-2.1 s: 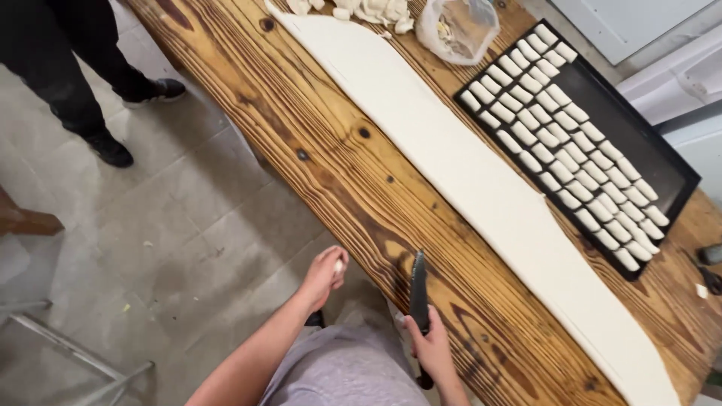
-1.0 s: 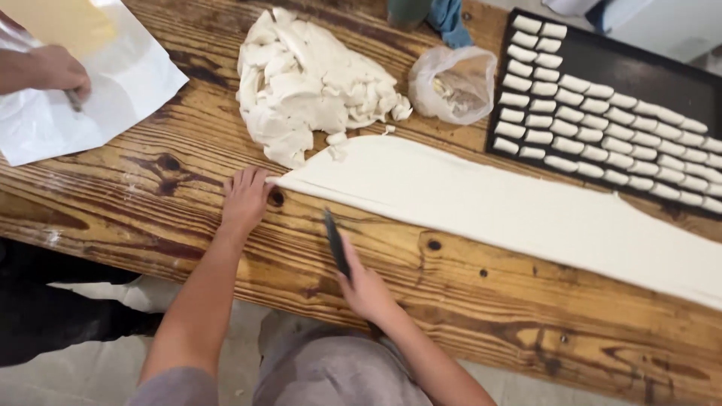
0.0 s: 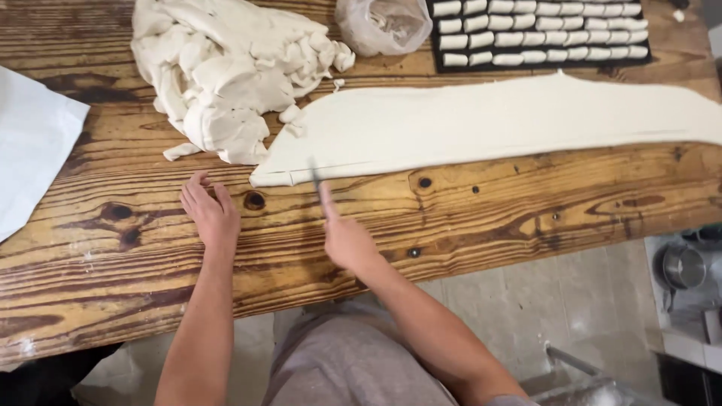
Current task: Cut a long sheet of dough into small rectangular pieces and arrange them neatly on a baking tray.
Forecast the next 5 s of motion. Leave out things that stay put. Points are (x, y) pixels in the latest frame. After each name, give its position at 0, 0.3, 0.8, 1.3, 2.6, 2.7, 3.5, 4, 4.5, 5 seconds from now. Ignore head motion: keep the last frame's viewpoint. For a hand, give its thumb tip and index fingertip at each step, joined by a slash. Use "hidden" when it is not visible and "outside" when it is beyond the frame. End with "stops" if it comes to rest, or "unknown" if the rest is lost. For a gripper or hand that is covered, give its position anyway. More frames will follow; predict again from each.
dark-bladed kitchen knife: (324, 201) (357, 195) (444, 182) (558, 174) (685, 151) (692, 154) outside outside outside outside
left hand: (217, 187)/(205, 176) (224, 190)/(208, 178) (320, 226)/(308, 210) (365, 242)/(352, 225) (457, 229)/(449, 213) (478, 228)/(471, 214) (481, 224)/(473, 208) (568, 200)/(563, 186) (635, 206)/(631, 197) (683, 183)/(684, 161)
right hand: (325, 233)/(324, 191) (353, 227)/(348, 183) (407, 223)/(399, 182) (475, 215)/(467, 174) (582, 199)/(581, 155) (592, 199)/(584, 157) (648, 178)/(652, 144) (686, 172)/(689, 138) outside outside

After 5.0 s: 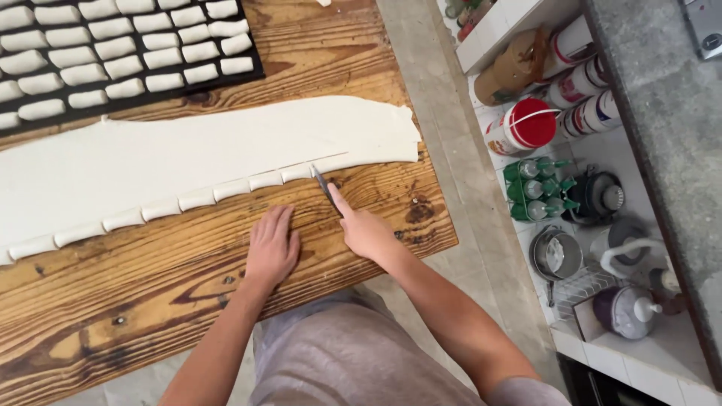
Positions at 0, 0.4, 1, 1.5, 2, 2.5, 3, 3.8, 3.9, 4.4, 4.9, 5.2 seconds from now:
dark-bladed kitchen knife: (329, 195) (348, 170) (390, 161) (425, 162) (422, 162) (465, 129) (364, 204) (177, 307) (177, 307) hidden hidden hidden
small ragged dough scrap: hidden (411, 150) (411, 150) (411, 150) (411, 150) (449, 137) (312, 232) (95, 357) (59, 364) outside outside outside
left hand: (295, 235)/(291, 205) (331, 197)/(327, 163) (367, 191)/(365, 158) (387, 184)/(394, 157) (398, 171)/(398, 144) (395, 167)/(400, 139) (323, 237)/(318, 226) outside/(15, 375) outside outside outside outside
right hand: (343, 225)/(330, 188) (354, 212)/(350, 169) (383, 199)/(387, 163) (412, 201)/(418, 167) (416, 188)/(427, 164) (450, 140)/(451, 151) (398, 219)/(397, 199) (73, 342)/(76, 352) (38, 346)/(40, 354) outside outside outside

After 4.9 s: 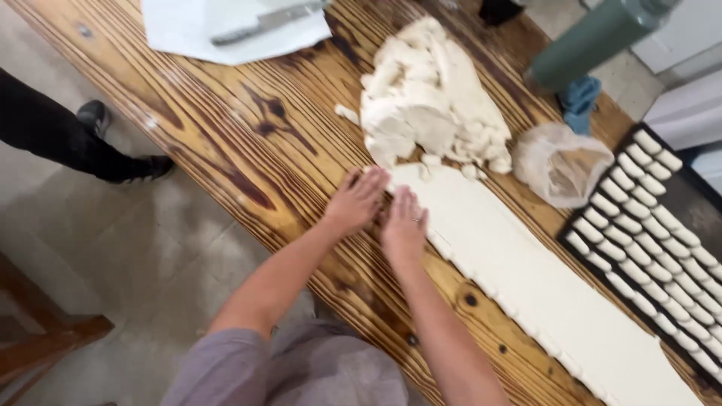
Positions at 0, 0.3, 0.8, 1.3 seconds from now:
small rolled dough piece: (378, 177) (381, 188) (305, 206) hidden
small rolled dough piece: (399, 198) (393, 204) (372, 264) hidden
left hand: (386, 203)/(389, 180) (377, 192)/(379, 182) (328, 233)/(339, 212) (340, 215)/(352, 186)
right hand: (389, 221)/(398, 190) (381, 197)/(385, 187) (359, 271)/(369, 250) (365, 251)/(373, 228)

